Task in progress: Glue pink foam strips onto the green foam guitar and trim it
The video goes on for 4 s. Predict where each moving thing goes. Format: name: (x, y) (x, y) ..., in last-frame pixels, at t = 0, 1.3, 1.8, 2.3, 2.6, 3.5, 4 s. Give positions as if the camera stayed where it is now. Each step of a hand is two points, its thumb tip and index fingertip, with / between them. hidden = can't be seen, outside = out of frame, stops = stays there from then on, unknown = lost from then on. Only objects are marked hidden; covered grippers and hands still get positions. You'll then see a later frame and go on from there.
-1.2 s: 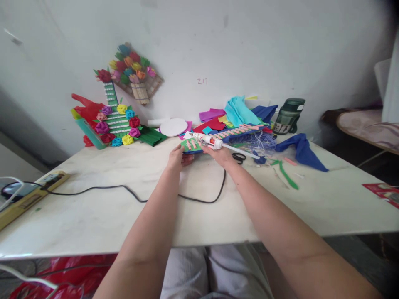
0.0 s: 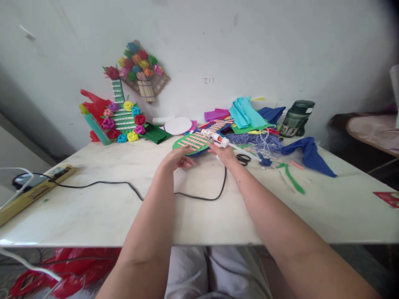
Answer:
white hot glue gun: (219, 140) (219, 141) (218, 136) (213, 138) (210, 139) (220, 142) (221, 147)
left hand: (194, 150)/(192, 148) (195, 153)/(198, 154) (194, 151)/(196, 152) (194, 152)/(196, 151) (194, 154)/(197, 151) (191, 150)/(193, 150) (191, 150)/(193, 151)

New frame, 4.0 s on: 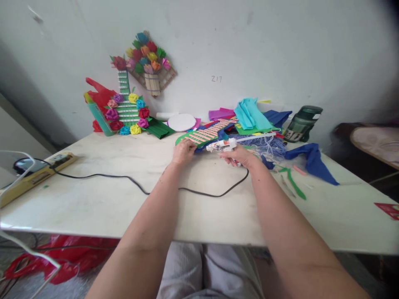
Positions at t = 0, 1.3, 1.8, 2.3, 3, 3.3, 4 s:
right hand: (218, 155)/(225, 158) (217, 153)/(221, 154) (214, 157)/(217, 155) (213, 155)/(215, 151) (215, 156)/(218, 155) (214, 156)/(216, 154) (219, 155)/(224, 156)

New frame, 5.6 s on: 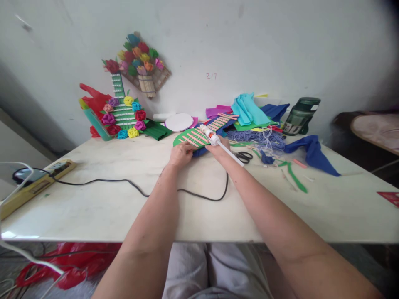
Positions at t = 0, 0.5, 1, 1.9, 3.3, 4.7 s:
white hot glue gun: (211, 136) (211, 137) (211, 138) (219, 137) (215, 147) (212, 146)
left hand: (190, 151)/(196, 150) (196, 154)/(197, 152) (195, 152)/(196, 154) (192, 150)/(194, 150) (193, 150)/(194, 150) (189, 151)/(183, 144)
right hand: (207, 146)/(209, 142) (206, 146)/(209, 142) (207, 146)/(209, 143) (212, 146)/(213, 145) (211, 156)/(214, 155) (207, 154)/(209, 151)

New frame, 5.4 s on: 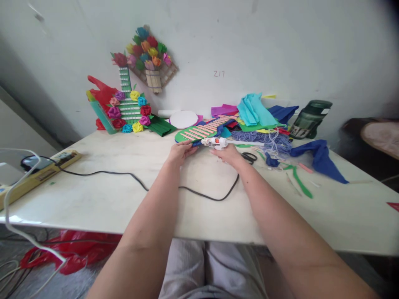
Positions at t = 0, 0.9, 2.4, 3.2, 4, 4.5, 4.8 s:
white hot glue gun: (218, 143) (213, 145) (214, 144) (215, 143) (223, 139) stops

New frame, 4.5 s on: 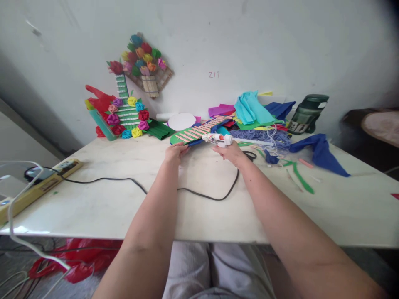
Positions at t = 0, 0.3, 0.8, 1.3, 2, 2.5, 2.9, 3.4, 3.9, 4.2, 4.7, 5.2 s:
white hot glue gun: (220, 139) (222, 137) (221, 138) (220, 139) (220, 139) (215, 143) (213, 144) stops
right hand: (213, 148)/(217, 148) (213, 145)/(217, 148) (212, 146)/(216, 148) (212, 147)/(215, 148) (212, 147)/(215, 148) (208, 153)/(212, 154) (206, 153)/(211, 155) (204, 153)/(210, 155) (207, 155)/(212, 157) (205, 155)/(210, 157) stops

